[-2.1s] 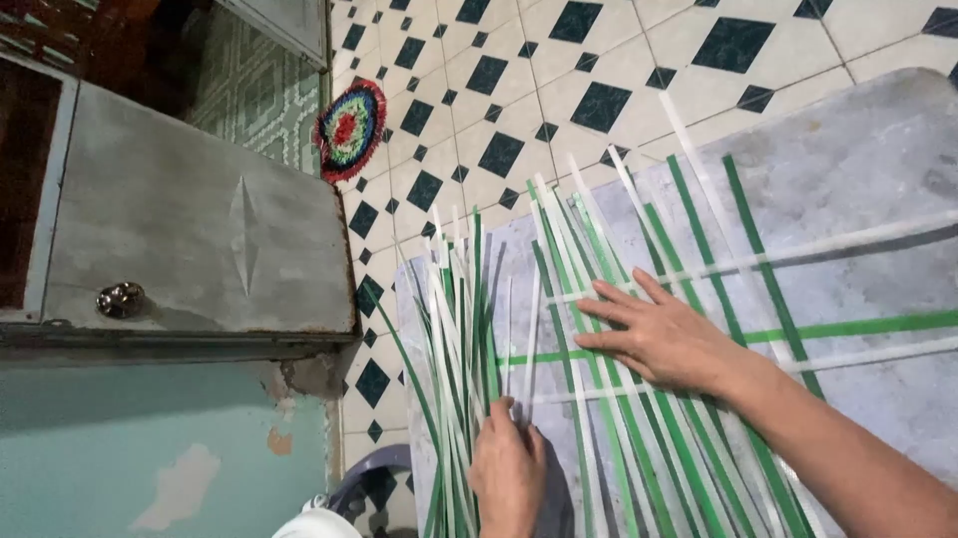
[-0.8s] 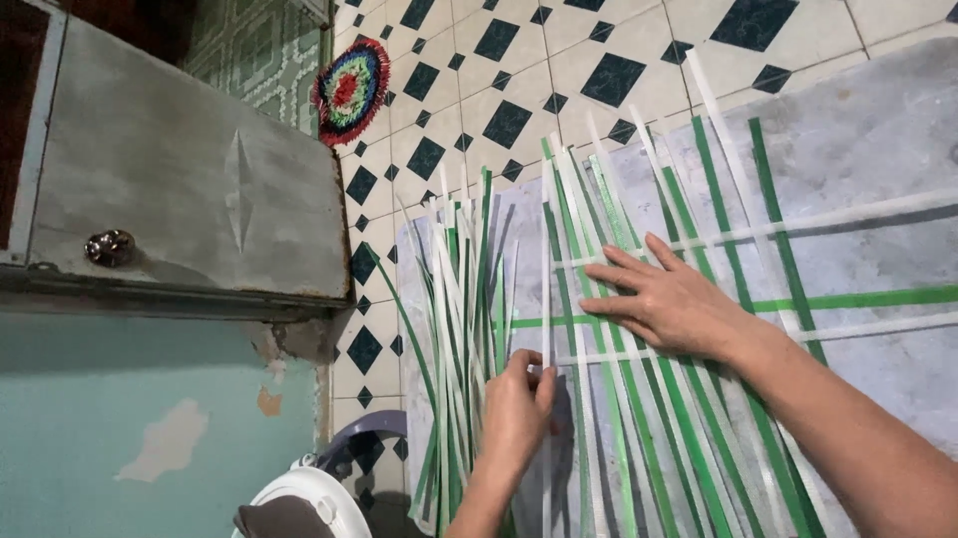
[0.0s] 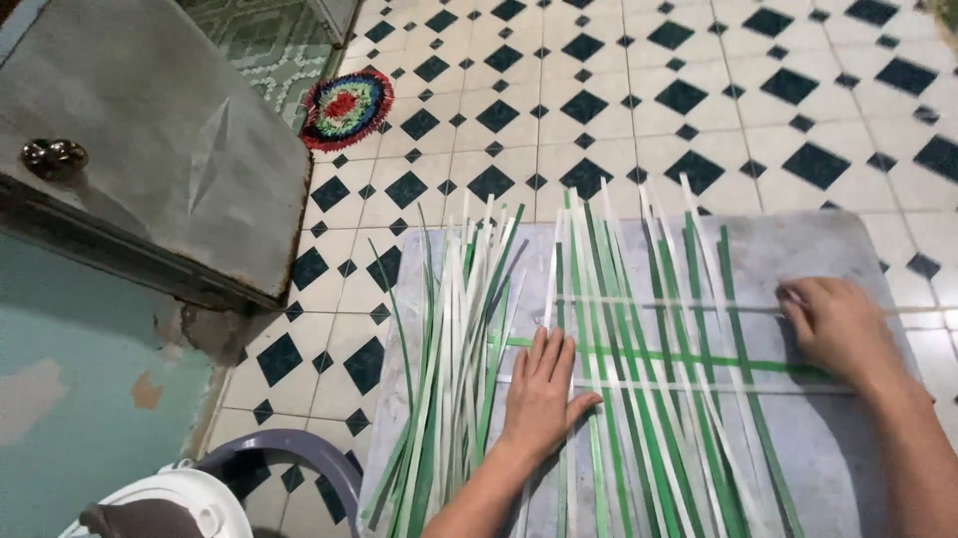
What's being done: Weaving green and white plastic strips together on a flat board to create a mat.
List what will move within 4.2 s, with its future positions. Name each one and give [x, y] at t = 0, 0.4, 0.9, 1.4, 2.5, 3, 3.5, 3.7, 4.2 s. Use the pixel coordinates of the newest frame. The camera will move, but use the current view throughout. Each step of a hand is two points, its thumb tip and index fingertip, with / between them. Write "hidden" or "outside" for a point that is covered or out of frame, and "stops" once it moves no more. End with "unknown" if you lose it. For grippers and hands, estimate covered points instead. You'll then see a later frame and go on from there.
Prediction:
dark green strip: [748, 381] [748, 381] [748, 381] [748, 381] [754, 402] [746, 397] stops
thin white strip: [543, 351] [553, 393] stops
bunch of green and white strips: [636, 366] [636, 366] [636, 366] [636, 366] [644, 387] [643, 389] [641, 378] [646, 376] [654, 385]
left hand: [600, 396]/[572, 340] [602, 397]/[568, 339] [603, 393]/[568, 334] [600, 391]/[570, 338] [650, 428]/[596, 352] [653, 430]/[601, 351] [647, 428]/[603, 350] [647, 425]/[602, 345] [696, 431]/[668, 354]
right hand: [785, 304]/[782, 289] [778, 307]/[771, 301] [780, 303]/[772, 298] [775, 294]/[763, 285] [746, 484]/[778, 454] [755, 469]/[754, 426] [631, 448]/[651, 383] [629, 446]/[651, 380] [764, 338]/[763, 309]

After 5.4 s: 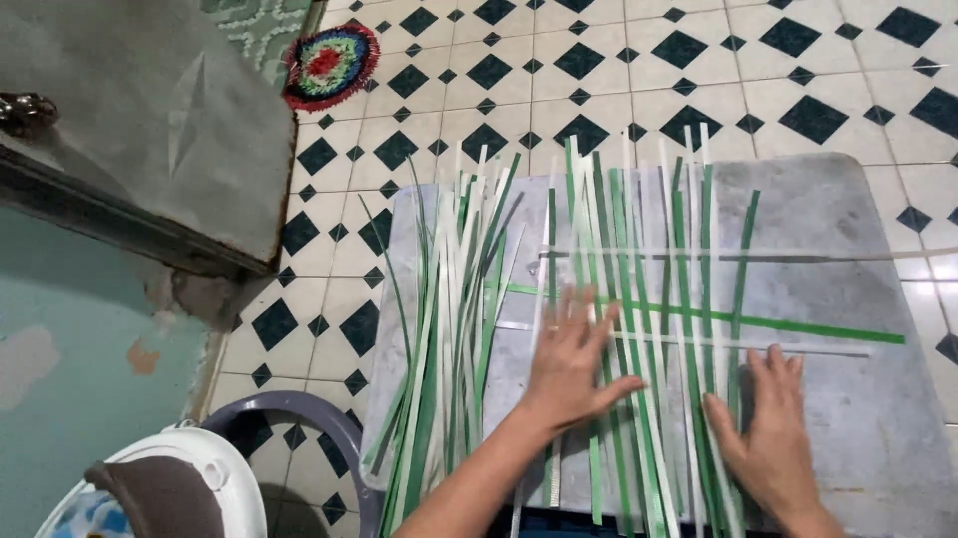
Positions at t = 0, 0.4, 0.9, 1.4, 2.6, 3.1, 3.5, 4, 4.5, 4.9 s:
long translucent white strip: [741, 257] [741, 257] [741, 257] [741, 257] [741, 257] [741, 257] [741, 257] [757, 264] [718, 259] [730, 283]
dark green strip: [733, 344] [733, 342] [733, 373] stops
left hand: [647, 383]/[617, 297] [626, 412]/[577, 342] [629, 412]/[592, 345] [600, 383]/[576, 325] [545, 364]/[556, 315] [582, 357]/[559, 304] [598, 366]/[559, 302] [655, 386]/[635, 305] stops
right hand: [710, 404]/[751, 351] [678, 406]/[707, 355] [584, 319]/[588, 299] [679, 322]/[683, 293] [744, 364]/[740, 326] [742, 361]/[739, 324] [740, 363]/[740, 325] [769, 274]/[769, 265] [719, 258]/[719, 249] [731, 286]/[729, 284]

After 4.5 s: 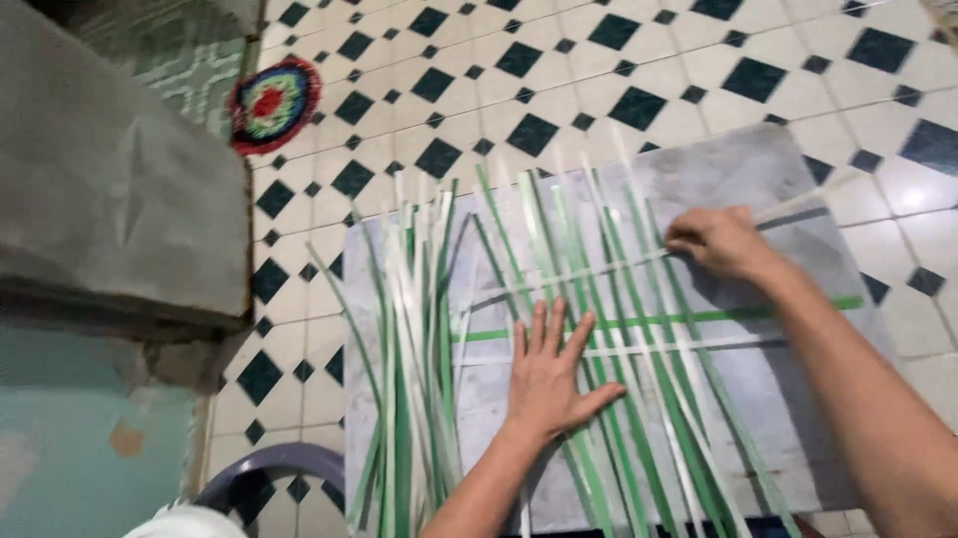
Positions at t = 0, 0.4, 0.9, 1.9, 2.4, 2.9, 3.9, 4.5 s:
long translucent white strip: [659, 254] [665, 282] [678, 289] [693, 279] [693, 279] [693, 279] [682, 307] [691, 306]
left hand: [625, 393]/[591, 315] [626, 389]/[595, 313] [627, 392]/[599, 316] [659, 371]/[590, 292] [651, 368]/[587, 292] [643, 378]/[587, 308] [596, 337]/[591, 313] [601, 347]/[593, 316]
right hand: [669, 245]/[668, 236] [682, 275]/[680, 272] [691, 282]/[688, 283] [548, 258]/[534, 221] [549, 260]/[538, 223] [549, 258]/[542, 222] [661, 324]/[655, 297] [644, 354]/[636, 297]

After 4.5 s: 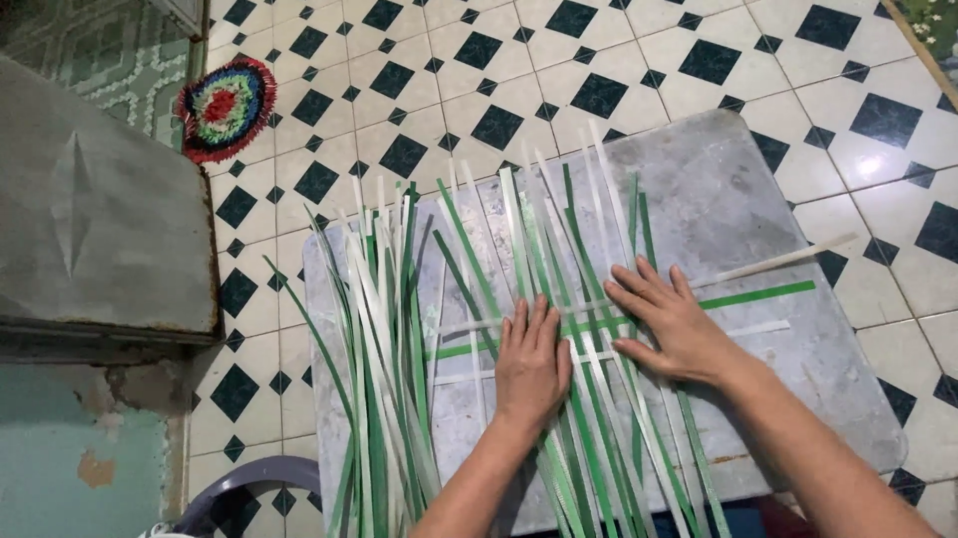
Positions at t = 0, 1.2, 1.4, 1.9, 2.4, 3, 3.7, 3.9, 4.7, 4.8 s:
long translucent white strip: [651, 294] [639, 298] [632, 292] stops
dark green strip: [651, 254] [651, 254] [651, 254] [671, 344] [683, 342] [687, 351] [687, 352] [687, 347] [666, 307] [664, 307]
left hand: [567, 341]/[557, 311] [555, 356]/[551, 305] [549, 350]/[551, 307] [561, 357]/[553, 306] [565, 356]/[553, 305] [565, 353]/[553, 306] [553, 352]/[554, 304] [548, 351]/[552, 302] [564, 356]/[551, 307] [563, 358]/[552, 308]
right hand: [610, 344]/[599, 289] [621, 340]/[610, 293] [665, 424]/[652, 414] [642, 377]/[632, 366] [653, 378]/[655, 372] [694, 365]/[693, 348] [666, 378]/[674, 351] [666, 376]/[663, 344] [624, 334]/[635, 317] [627, 334]/[637, 315]

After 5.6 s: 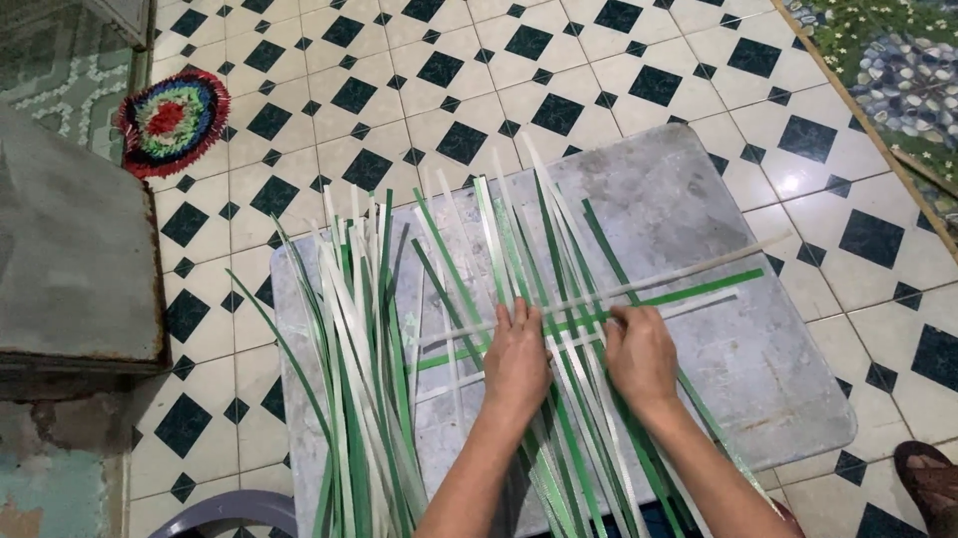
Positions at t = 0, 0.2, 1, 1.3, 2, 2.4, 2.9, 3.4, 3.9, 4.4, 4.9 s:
dark green strip: [636, 305] [634, 302] [646, 329] [658, 341] [627, 341] [617, 330] [599, 276] stops
left hand: [546, 361]/[532, 313] [546, 360]/[531, 311] [544, 360]/[530, 312] [545, 360]/[532, 312] [544, 361]/[532, 313] [546, 358]/[532, 313] [546, 357]/[533, 311] [547, 358]/[534, 311] [550, 357]/[535, 311] [550, 358]/[535, 311] [581, 377]/[544, 296]
right hand: [611, 329]/[613, 313] [611, 328]/[617, 305] [647, 350]/[637, 333] [667, 362]/[660, 340] [639, 356]/[632, 339] [598, 328]/[596, 300] [579, 338]/[573, 297] [574, 350]/[565, 302] [576, 349]/[563, 308] [582, 363]/[566, 310] [589, 345]/[569, 305]

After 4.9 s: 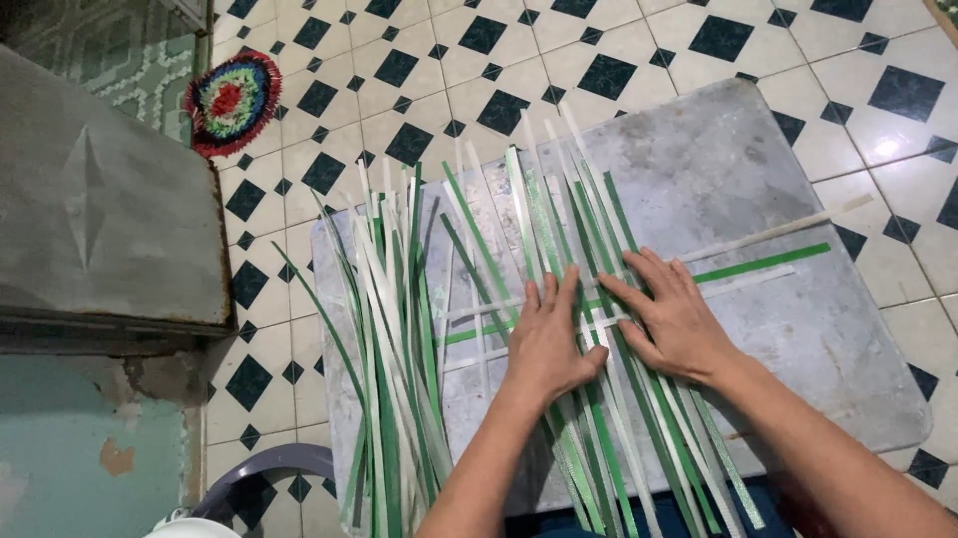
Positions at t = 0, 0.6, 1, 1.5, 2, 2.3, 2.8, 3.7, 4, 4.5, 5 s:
left hand: [605, 354]/[570, 269] [614, 355]/[582, 283] [615, 355]/[582, 282] [604, 364]/[578, 282] [607, 373]/[569, 279] [598, 369]/[567, 280] [596, 370]/[567, 281] [605, 371]/[563, 281] [604, 370]/[570, 304] [605, 368]/[573, 305] [607, 375]/[569, 284]
right hand: [619, 322]/[599, 280] [618, 322]/[596, 279] [616, 324]/[595, 281] [601, 331]/[596, 280] [598, 339]/[597, 279] [598, 338]/[597, 279] [598, 348]/[598, 278] [591, 334]/[594, 278] [594, 332]/[592, 297] [593, 333]/[593, 303] [584, 308]/[564, 269]

